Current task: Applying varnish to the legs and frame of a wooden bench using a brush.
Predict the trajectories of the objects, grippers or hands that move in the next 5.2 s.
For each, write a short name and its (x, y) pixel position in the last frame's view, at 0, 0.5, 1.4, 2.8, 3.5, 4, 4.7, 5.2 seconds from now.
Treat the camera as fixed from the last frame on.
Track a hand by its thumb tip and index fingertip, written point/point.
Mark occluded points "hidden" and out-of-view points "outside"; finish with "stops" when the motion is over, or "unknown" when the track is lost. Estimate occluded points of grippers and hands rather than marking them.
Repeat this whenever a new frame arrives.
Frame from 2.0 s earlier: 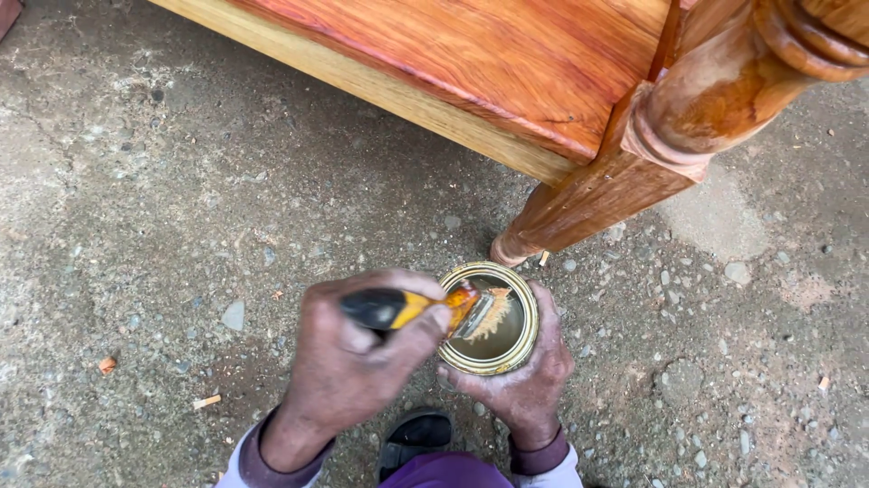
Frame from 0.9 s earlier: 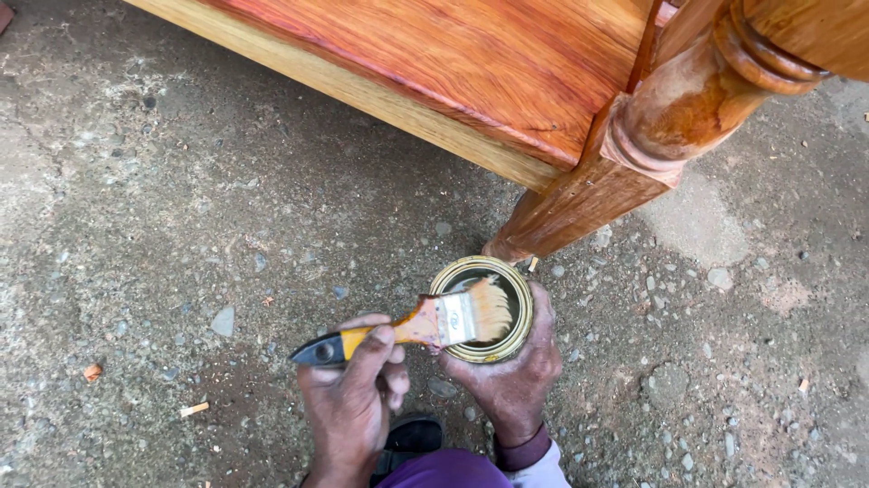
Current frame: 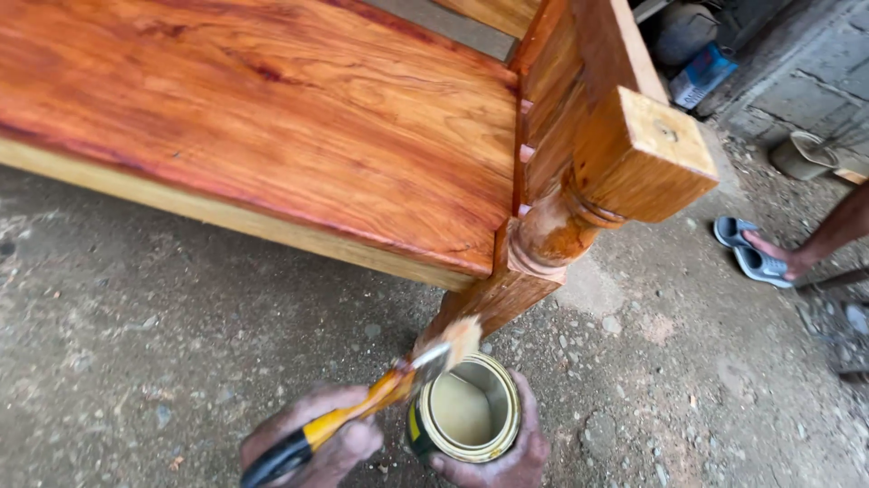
paintbrush with yellow and black handle: (373, 399) (431, 196) (463, 245) (497, 227) (403, 208) (428, 178) (489, 131) (452, 151)
open green and yellow varnish can: (464, 411) (481, 408) (501, 413) (589, 388) (613, 398) (643, 383) (645, 348) (646, 359)
left hand: (366, 426)/(357, 391) (424, 207)/(429, 191) (476, 285)/(481, 254) (503, 258)/(513, 233) (402, 201)/(409, 208) (415, 166)/(426, 173) (479, 128)/(493, 131) (455, 149)/(465, 157)
right hand: (434, 451)/(505, 369) (453, 446)/(533, 372) (481, 452)/(552, 381) (564, 411)/(618, 358) (589, 406)/(701, 409) (638, 393)/(755, 398) (636, 355)/(740, 345) (640, 364)/(745, 361)

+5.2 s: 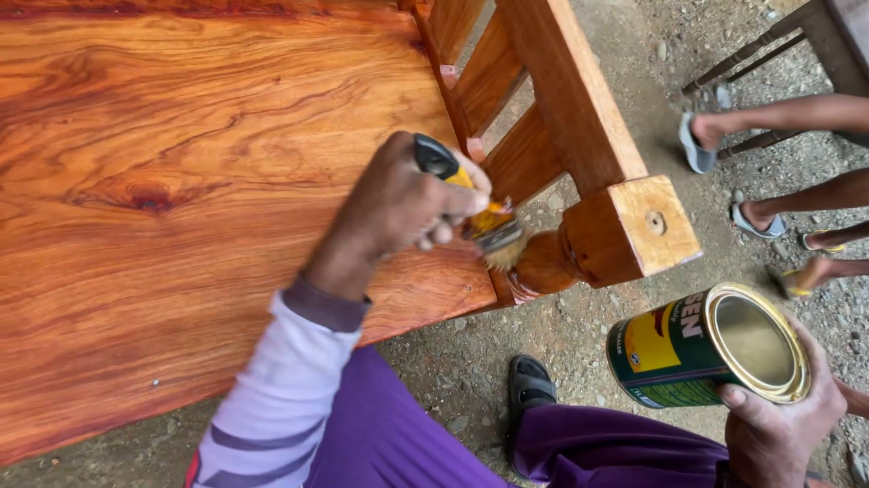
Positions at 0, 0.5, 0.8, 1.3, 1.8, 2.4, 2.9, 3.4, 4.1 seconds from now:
paintbrush with yellow and black handle: (474, 203) (479, 239) (471, 253) (471, 344) (472, 356) (483, 339) (503, 362) (629, 413) (689, 333)
open green and yellow varnish can: (707, 347) (696, 353) (700, 356) (711, 366) (781, 358) (773, 324) (765, 329) (740, 280) (661, 250)
left hand: (482, 207)/(489, 203) (471, 236)/(478, 232) (467, 251)/(470, 249) (468, 342)/(466, 334) (473, 365)/(468, 355) (476, 356)/(468, 343) (499, 366)/(494, 355) (626, 430)/(618, 410) (701, 346)/(691, 326)
right hand: (727, 381)/(776, 319) (712, 384)/(768, 330) (720, 389)/(775, 329) (732, 401)/(789, 339) (831, 412)/(868, 324) (806, 355)/(848, 283) (801, 353)/(821, 284) (762, 298)/(772, 243) (655, 263)/(673, 219)

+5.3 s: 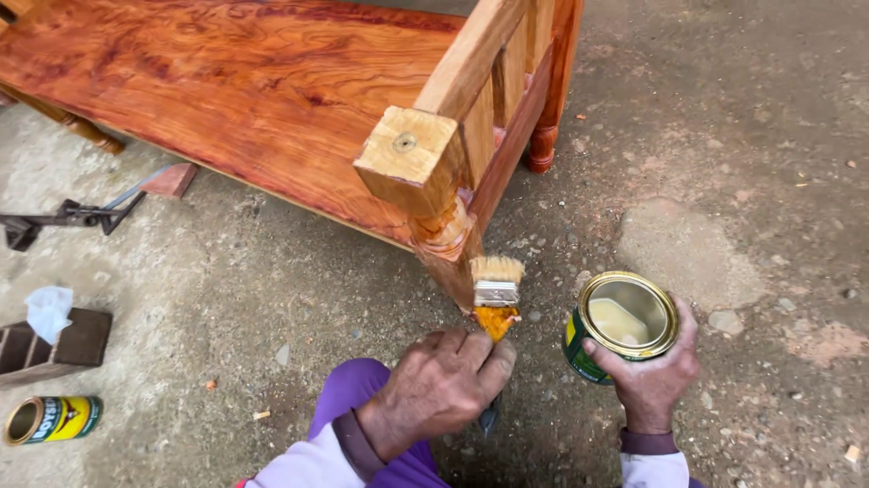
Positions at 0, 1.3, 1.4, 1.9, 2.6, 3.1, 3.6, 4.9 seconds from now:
paintbrush with yellow and black handle: (494, 336) (458, 350) (471, 348) (441, 329) (526, 318) (518, 275) (513, 278) (530, 245)
open green and yellow varnish can: (621, 327) (625, 298) (624, 288) (614, 306) (619, 309) (624, 312) (630, 310) (629, 305)
left hand: (482, 359)/(491, 335) (453, 392)/(462, 363) (475, 387)/(478, 357) (454, 333)/(444, 325) (542, 344)/(543, 315) (547, 291)/(528, 273) (535, 299)/(519, 279) (572, 250)/(546, 255)
right hand: (587, 339)/(673, 297) (586, 307)/(695, 277) (586, 299)/(688, 263) (585, 323)/(650, 263) (592, 321)/(648, 267) (596, 322)/(654, 270) (603, 322)/(659, 269) (602, 318)/(659, 262)

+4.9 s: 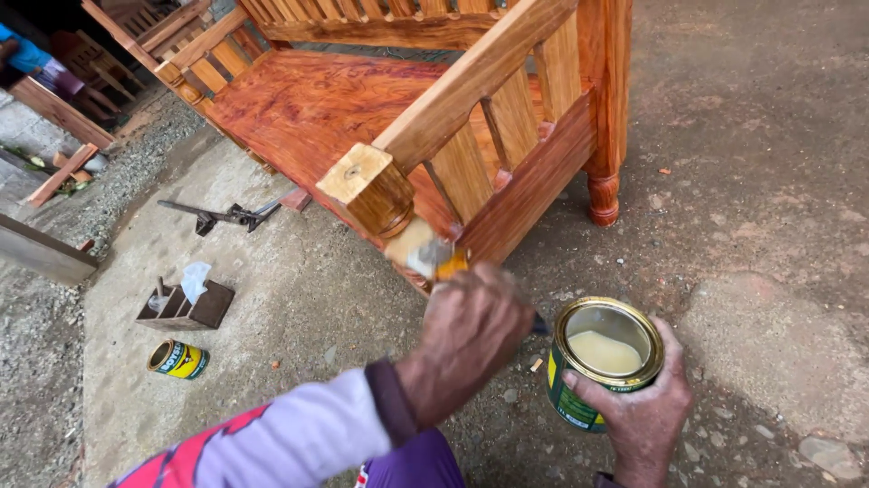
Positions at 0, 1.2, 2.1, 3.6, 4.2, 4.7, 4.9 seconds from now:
paintbrush with yellow and black handle: (462, 274) (485, 220) (493, 272) (482, 228) (502, 206) (501, 181) (497, 204)
open green and yellow varnish can: (604, 363) (633, 367) (644, 377) stops
left hand: (505, 285)/(480, 287) (536, 212)/(515, 225) (518, 281)/(490, 282) (486, 228)/(465, 232) (507, 209)/(496, 201) (506, 187)/(490, 177) (499, 209)/(477, 200)
right hand: (568, 371)/(652, 322) (600, 377)/(673, 328) (611, 383)/(685, 344) (601, 378)/(684, 334) stops

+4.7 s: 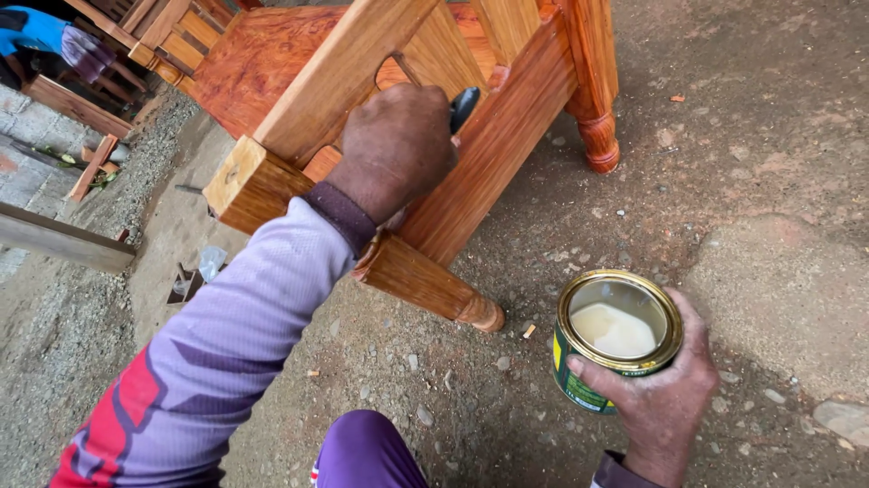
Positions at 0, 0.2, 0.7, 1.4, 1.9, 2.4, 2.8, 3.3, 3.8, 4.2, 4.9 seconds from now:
paintbrush with yellow and black handle: (441, 130) (441, 159) (396, 190) (388, 227) (382, 202) (355, 340) (347, 348) (346, 347) (362, 358) (402, 390) (297, 423)
open green and yellow varnish can: (616, 339) (616, 339) (617, 336) (612, 334) (608, 331) (585, 331) (568, 336) (521, 319) (518, 260) (498, 277) (469, 391)
left hand: (447, 137)/(429, 127) (444, 165)/(417, 157) (410, 198)/(382, 203) (405, 233)/(367, 239) (390, 202)/(361, 205) (354, 369)/(347, 334) (353, 381)/(346, 353) (352, 376)/(346, 352) (370, 385)/(365, 358) (407, 412)/(400, 387) (300, 422)/(302, 409)
right hand: (573, 352)/(668, 293) (572, 351)/(668, 292) (572, 351)/(667, 292) (565, 348)/(660, 287) (563, 347)/(654, 284) (548, 354)/(631, 286) (539, 358)/(615, 290) (497, 330)/(582, 281) (490, 272)/(569, 215) (483, 301)/(529, 225) (459, 425)/(490, 353)

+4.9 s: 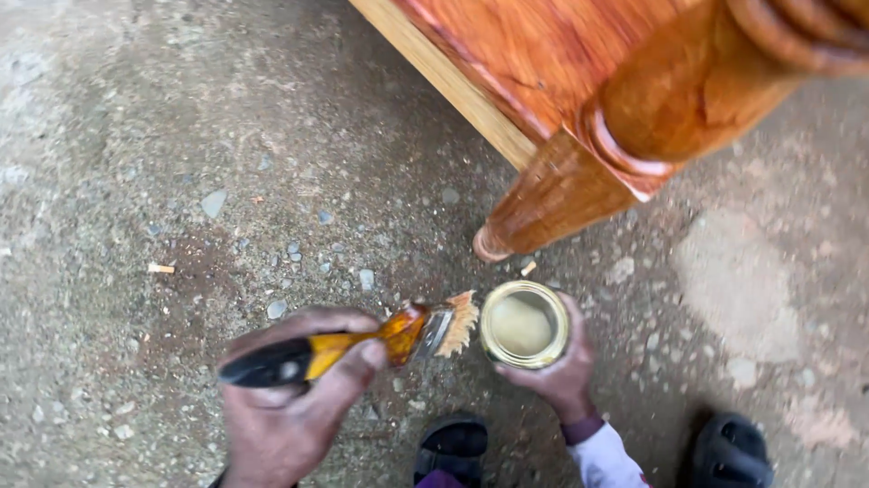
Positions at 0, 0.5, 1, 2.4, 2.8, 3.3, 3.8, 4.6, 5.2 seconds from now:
paintbrush with yellow and black handle: (367, 348) (437, 326) (443, 314) (393, 315) (447, 332) (450, 346) (435, 332) (497, 228) (446, 257)
open green and yellow varnish can: (524, 325) (471, 328) (460, 324) (487, 293) (485, 299) (482, 297) (482, 292) (541, 322) (629, 304)
left hand: (377, 347)/(373, 324) (442, 332)/(447, 326) (446, 323)/(443, 306) (361, 326)/(375, 309) (454, 361)/(456, 326) (459, 377)/(456, 350) (432, 371)/(418, 337) (476, 268)/(512, 241) (452, 299)/(451, 267)
right hand: (500, 360)/(566, 291) (445, 363)/(502, 295) (434, 358)/(485, 287) (454, 338)/(520, 251) (458, 338)/(520, 254) (449, 340)/(521, 251) (452, 337)/(526, 249) (505, 353)/(588, 289) (593, 317)/(695, 279)

